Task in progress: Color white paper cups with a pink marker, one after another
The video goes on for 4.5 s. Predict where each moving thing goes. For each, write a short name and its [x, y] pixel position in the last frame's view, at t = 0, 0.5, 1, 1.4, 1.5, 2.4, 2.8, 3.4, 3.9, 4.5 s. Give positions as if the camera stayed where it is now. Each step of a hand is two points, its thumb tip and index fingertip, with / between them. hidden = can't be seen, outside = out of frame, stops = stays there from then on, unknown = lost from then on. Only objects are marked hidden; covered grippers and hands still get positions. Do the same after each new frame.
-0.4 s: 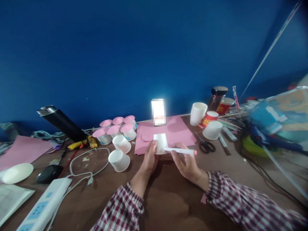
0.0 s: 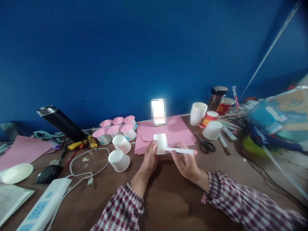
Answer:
white marker with pink end: [180, 151] [180, 151] [180, 149] [181, 149] [182, 149] [184, 146] stops
right hand: [172, 151]/[170, 149] [173, 150]/[169, 149] [172, 149]/[169, 149] [173, 148]/[171, 149] [173, 148]/[172, 149] [176, 145]/[174, 146] stops

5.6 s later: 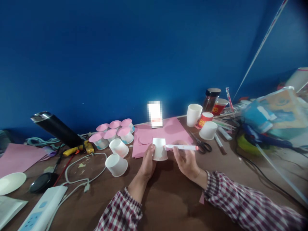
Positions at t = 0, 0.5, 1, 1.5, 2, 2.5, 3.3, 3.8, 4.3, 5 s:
right hand: [174, 146]/[171, 147] [171, 151]/[169, 151] [170, 151]/[168, 150] [170, 151]/[168, 150] [170, 151]/[168, 150] [170, 151]/[168, 151] [170, 150]/[168, 151] stops

